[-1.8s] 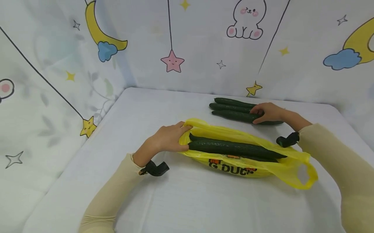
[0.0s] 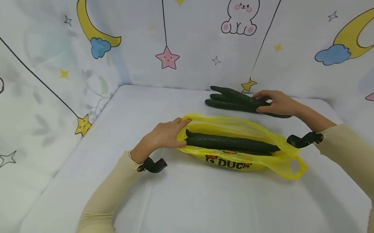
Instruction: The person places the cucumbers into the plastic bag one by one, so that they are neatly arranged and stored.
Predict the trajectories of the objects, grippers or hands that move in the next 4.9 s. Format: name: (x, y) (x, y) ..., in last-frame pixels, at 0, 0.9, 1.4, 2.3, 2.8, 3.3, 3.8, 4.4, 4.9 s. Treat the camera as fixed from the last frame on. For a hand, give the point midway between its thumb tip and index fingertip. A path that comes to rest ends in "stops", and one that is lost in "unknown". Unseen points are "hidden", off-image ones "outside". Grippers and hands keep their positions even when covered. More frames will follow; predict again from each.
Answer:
dark green cucumber: (248, 102) (235, 100) (225, 103) (215, 121) (215, 128) (225, 130) (227, 131) stops
right hand: (257, 104) (249, 106) (239, 111) (221, 125) (222, 130) (235, 132) (239, 132) (236, 130) (235, 129)

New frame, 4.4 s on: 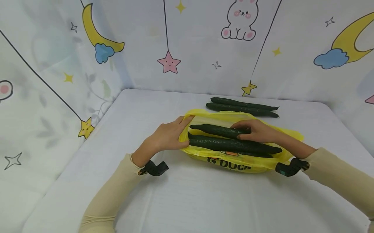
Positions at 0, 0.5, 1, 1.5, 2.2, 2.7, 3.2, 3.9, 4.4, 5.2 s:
right hand: (236, 133) (235, 132) (234, 133) (237, 133) (245, 124) (251, 114) (253, 106) (250, 100) (246, 99) (243, 104)

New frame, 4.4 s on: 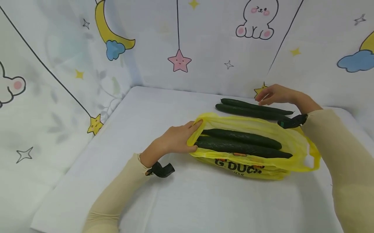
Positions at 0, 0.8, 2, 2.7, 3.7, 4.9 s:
dark green cucumber: (256, 107) (254, 107) (255, 106) (260, 105) (267, 101) (241, 117)
right hand: (259, 102) (255, 107) (256, 105) (260, 103) (268, 100) (250, 119)

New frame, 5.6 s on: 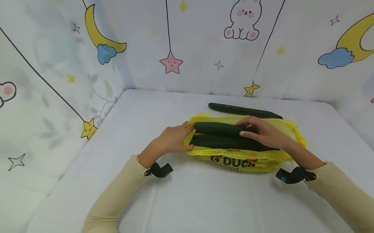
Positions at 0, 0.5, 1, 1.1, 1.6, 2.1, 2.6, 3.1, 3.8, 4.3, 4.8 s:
right hand: (241, 130) (241, 134) (239, 136) (239, 136) (240, 136) (239, 135) (244, 131) (246, 118) (248, 103) (248, 97) (245, 101)

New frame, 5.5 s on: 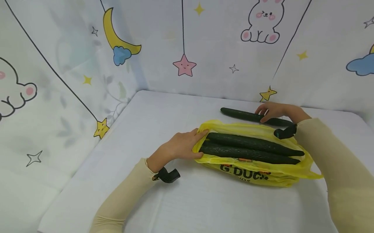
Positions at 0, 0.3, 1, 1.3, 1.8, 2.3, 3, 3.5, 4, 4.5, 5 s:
dark green cucumber: (260, 118) (260, 118) (261, 114) (260, 111) (261, 110) (260, 106) (257, 109) (250, 109) (240, 121) (245, 135) (252, 137)
left hand: (208, 143) (207, 144) (208, 143) (207, 143) (208, 142) (208, 139) (209, 135) (209, 135) (209, 136) (208, 137) (208, 133)
right hand: (260, 119) (260, 119) (260, 115) (259, 111) (260, 108) (261, 105) (262, 109) (259, 109) (248, 121) (249, 133) (255, 136)

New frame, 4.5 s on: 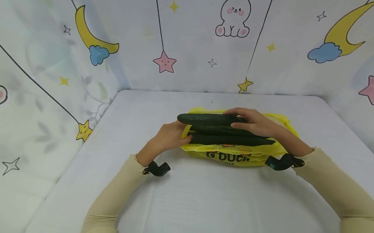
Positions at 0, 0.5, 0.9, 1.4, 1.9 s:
dark green cucumber: (225, 120) (231, 123) stops

